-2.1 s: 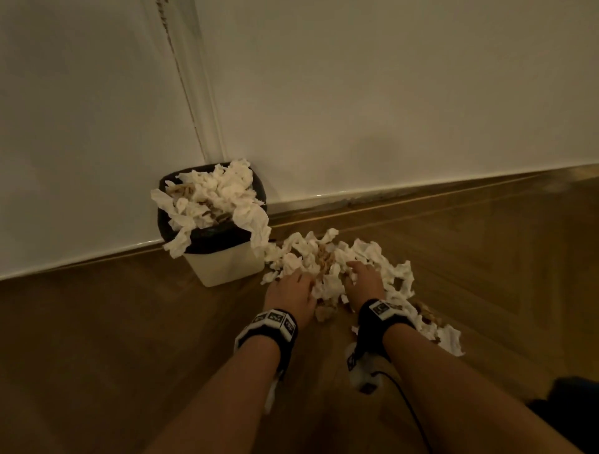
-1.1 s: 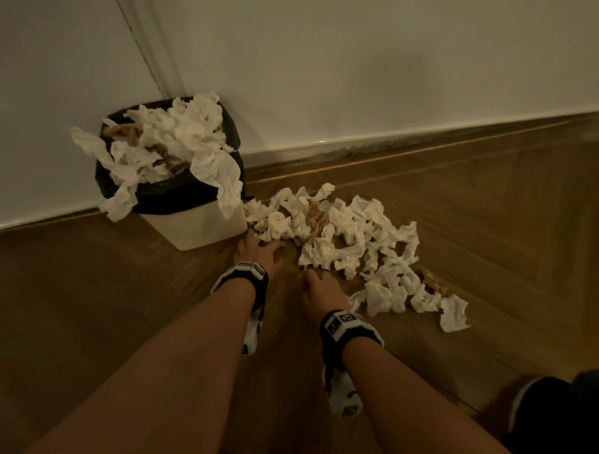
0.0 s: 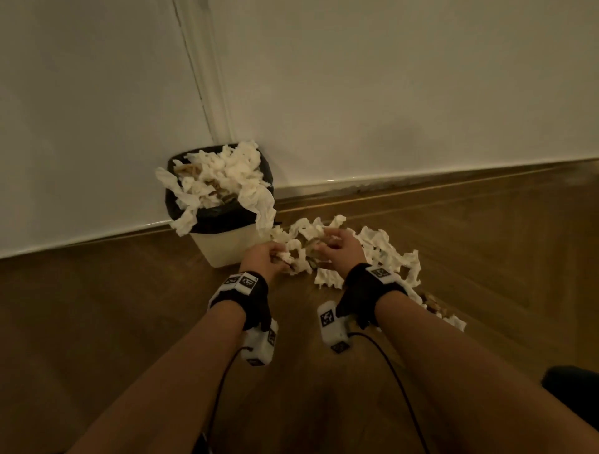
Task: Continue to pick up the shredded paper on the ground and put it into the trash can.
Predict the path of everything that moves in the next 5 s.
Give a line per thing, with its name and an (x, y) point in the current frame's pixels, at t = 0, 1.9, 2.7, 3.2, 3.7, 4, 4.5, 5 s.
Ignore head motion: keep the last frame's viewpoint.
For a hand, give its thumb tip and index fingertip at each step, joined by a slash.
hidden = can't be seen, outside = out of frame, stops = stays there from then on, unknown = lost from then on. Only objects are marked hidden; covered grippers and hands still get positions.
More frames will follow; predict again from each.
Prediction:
bunch of white and brown paper scraps: (299, 256) (220, 184) hidden hidden hidden hidden hidden hidden
small white paper wad: (455, 323) hidden hidden hidden hidden hidden (457, 317) (442, 319)
left hand: (287, 266)/(284, 249) (209, 201)/(201, 189) unknown
right hand: (316, 246)/(322, 231) (229, 185)/(236, 176) unknown

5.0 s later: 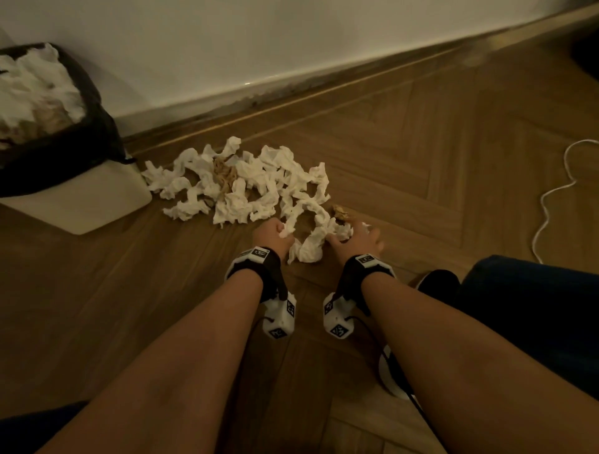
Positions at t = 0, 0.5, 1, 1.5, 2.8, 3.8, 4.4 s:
crumpled white paper scrap: (292, 227) (285, 243) (253, 239) (129, 150) outside hidden hidden
small white paper wad: (348, 230) (332, 233) (330, 232) (296, 166) (45, 88) hidden hidden
left hand: (292, 233)/(284, 234) (266, 242)/(282, 237) (236, 230)/(252, 217) (122, 100)/(124, 105) outside outside (175, 150)/(193, 151)
right hand: (330, 235)/(351, 223) (340, 240)/(333, 242) (332, 224)/(329, 230) (297, 145)/(276, 149) (44, 88)/(49, 91) (15, 125)/(42, 139) (225, 109)/(226, 108)

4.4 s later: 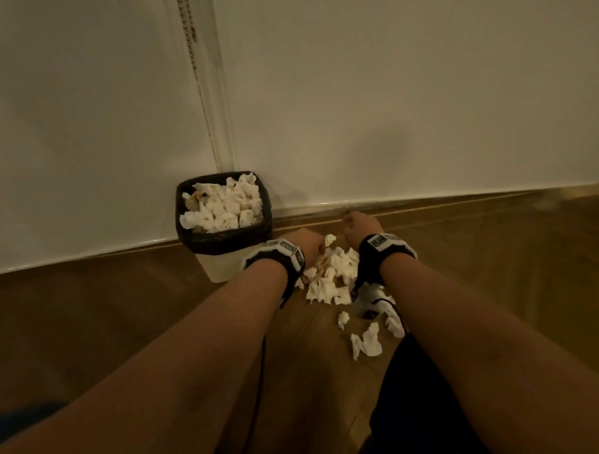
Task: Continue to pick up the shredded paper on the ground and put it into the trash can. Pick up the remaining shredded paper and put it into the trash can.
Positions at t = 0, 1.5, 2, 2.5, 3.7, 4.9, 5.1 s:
folded white paper scrap: (369, 342) (367, 330) (353, 325) hidden (217, 216) hidden hidden
small brown paper scrap: hidden (392, 312) hidden hidden hidden hidden (245, 214)
left hand: (313, 249)/(321, 250) (355, 337)/(360, 329) (350, 323)/(354, 319) (339, 280)/(341, 265) (212, 216)/(213, 217) (274, 199)/(282, 196) (313, 234)/(319, 230)
right hand: (347, 227)/(345, 224) (386, 313)/(388, 315) (387, 309)/(388, 300) (377, 264)/(376, 263) (244, 223)/(245, 211) (295, 210)/(284, 207) (323, 236)/(316, 235)

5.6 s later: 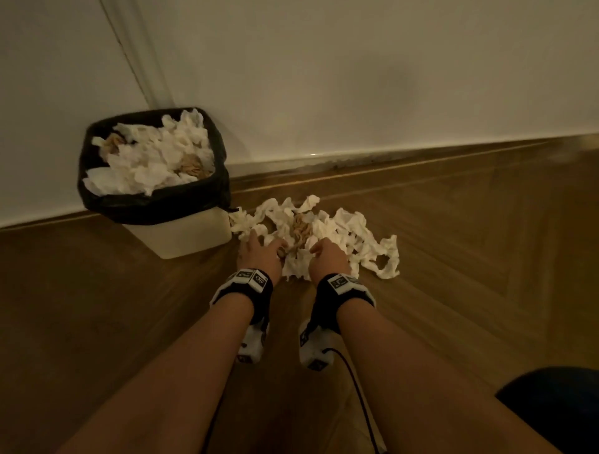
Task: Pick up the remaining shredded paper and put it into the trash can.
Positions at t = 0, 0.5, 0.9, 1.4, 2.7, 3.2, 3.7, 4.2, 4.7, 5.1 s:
twisted white paper scrap: (261, 256) (262, 259) (258, 260) (263, 250) (130, 116) (129, 141) hidden hidden hidden hidden
ragged white paper scrap: (297, 265) (290, 265) (297, 262) (306, 257) (188, 106) (164, 147) hidden hidden hidden hidden
left hand: (271, 256)/(283, 244) (261, 263)/(260, 261) (262, 260)/(256, 262) (257, 246)/(261, 244) (108, 112)/(121, 113) (123, 150)/(132, 147) (131, 140)/(126, 154) (265, 135)/(261, 148) (326, 274)/(335, 269) (323, 294)/(329, 285)
right hand: (317, 258)/(310, 251) (299, 269)/(292, 253) (291, 286)/(286, 282) (303, 259)/(294, 250) (172, 108)/(173, 102) (156, 166)/(167, 136) (159, 153)/(157, 141) (294, 168)/(279, 166) (365, 259)/(362, 260) (353, 282)/(345, 275)

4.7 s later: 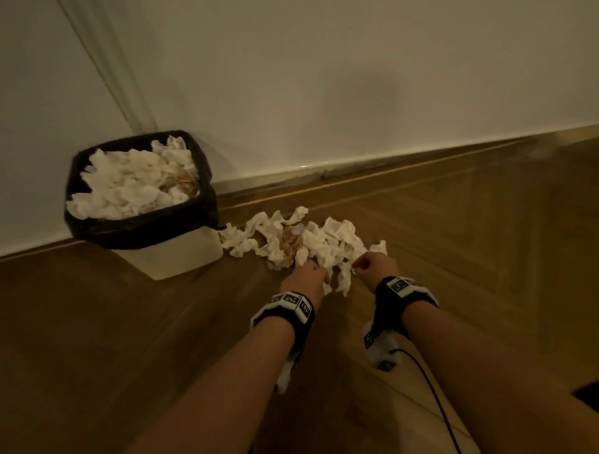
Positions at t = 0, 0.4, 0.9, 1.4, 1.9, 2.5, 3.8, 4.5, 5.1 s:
narrow white paper strip: (328, 279) (315, 276) (318, 282) (313, 287) (301, 282) hidden (162, 173) hidden hidden
curled white paper scrap: hidden (380, 279) (359, 281) (352, 276) (365, 274) (362, 264) (166, 177) hidden hidden
left hand: (318, 284)/(326, 279) (317, 304)/(322, 294) (309, 289)/(314, 287) (295, 283)/(290, 277) (300, 282)/(301, 282) (296, 242)/(293, 249) (163, 169)/(152, 166) (152, 187)/(156, 166) (263, 241)/(271, 232)
right hand: (355, 267)/(353, 267) (346, 290)/(337, 283) (360, 286)/(353, 278) (360, 272)/(356, 276) (359, 260)/(355, 274) (359, 252)/(350, 251) (168, 189)/(178, 195) (209, 161)/(203, 180) (308, 222)/(307, 218)

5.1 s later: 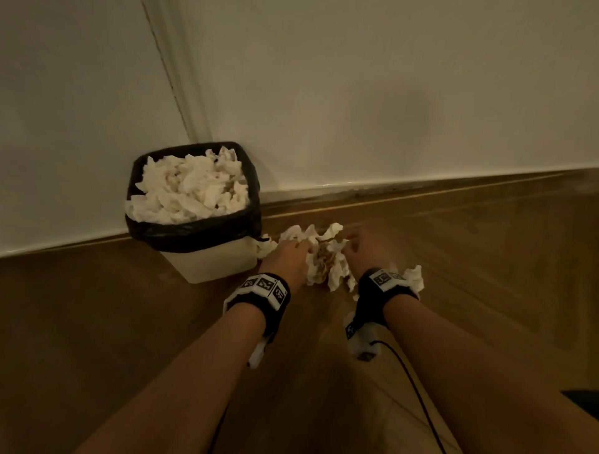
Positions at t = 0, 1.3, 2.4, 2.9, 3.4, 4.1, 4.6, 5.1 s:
large crumpled brown paper: (324, 259) (325, 265) (293, 162) (232, 183) (215, 179) hidden hidden (216, 203)
twisted white paper strip: hidden (280, 264) (251, 148) (190, 191) (183, 190) hidden hidden hidden
left hand: (303, 256)/(311, 248) (279, 281)/(281, 265) (229, 154)/(237, 151) (173, 189)/(188, 191) (194, 201)/(193, 203) (200, 198)/(202, 203) (223, 193)/(225, 208) (303, 282)/(299, 256)
right hand: (349, 241)/(347, 237) (345, 272)/(339, 258) (308, 174)/(301, 153) (246, 186)/(240, 185) (211, 202)/(206, 189) (201, 223)/(207, 206) (234, 187)/(238, 195) (357, 250)/(350, 241)

